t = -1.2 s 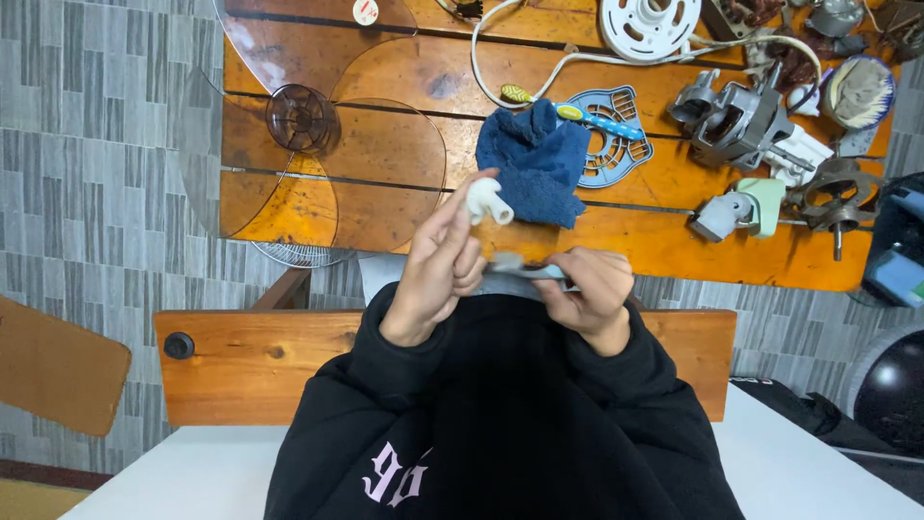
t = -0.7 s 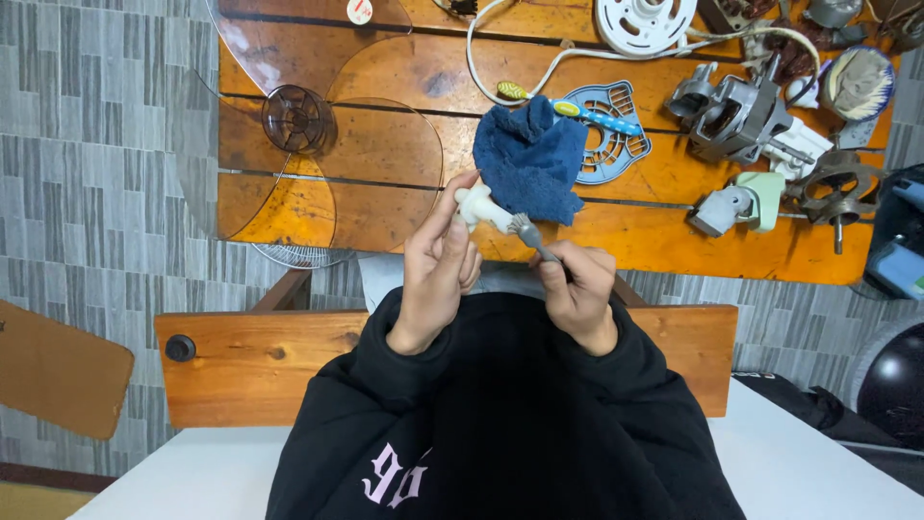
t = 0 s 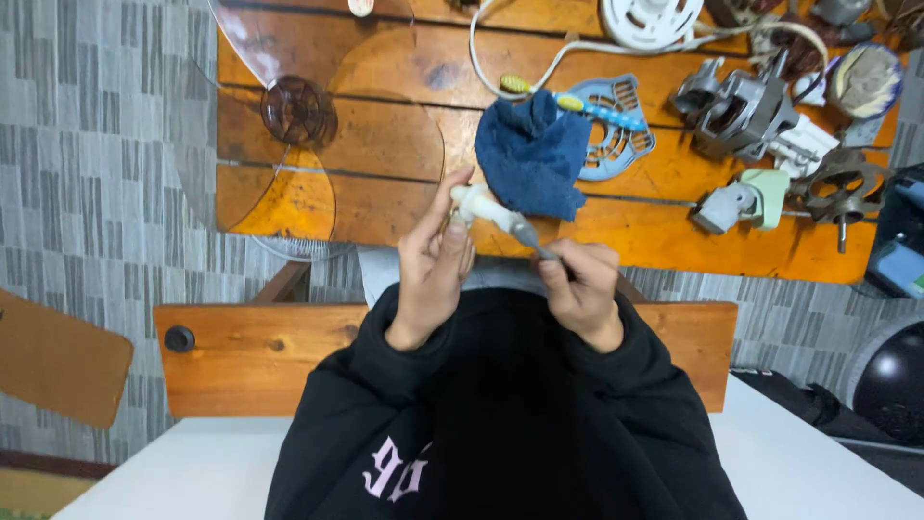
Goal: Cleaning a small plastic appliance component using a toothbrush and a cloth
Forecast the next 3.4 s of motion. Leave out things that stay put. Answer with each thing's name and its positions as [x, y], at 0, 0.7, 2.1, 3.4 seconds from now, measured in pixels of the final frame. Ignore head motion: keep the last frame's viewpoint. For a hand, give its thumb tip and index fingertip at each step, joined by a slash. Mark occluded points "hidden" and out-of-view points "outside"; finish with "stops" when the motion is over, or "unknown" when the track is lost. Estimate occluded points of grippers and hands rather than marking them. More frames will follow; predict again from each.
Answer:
gray toothbrush with pale blue grip: [549, 256] [542, 258] [561, 267] [540, 227]
left hand: [455, 221]/[460, 169] [455, 225]/[463, 173] [454, 228]/[469, 179] [473, 205]/[492, 195]
right hand: [539, 261]/[531, 273] [546, 261]/[534, 271] [563, 270]/[560, 269] [533, 237]/[545, 235]

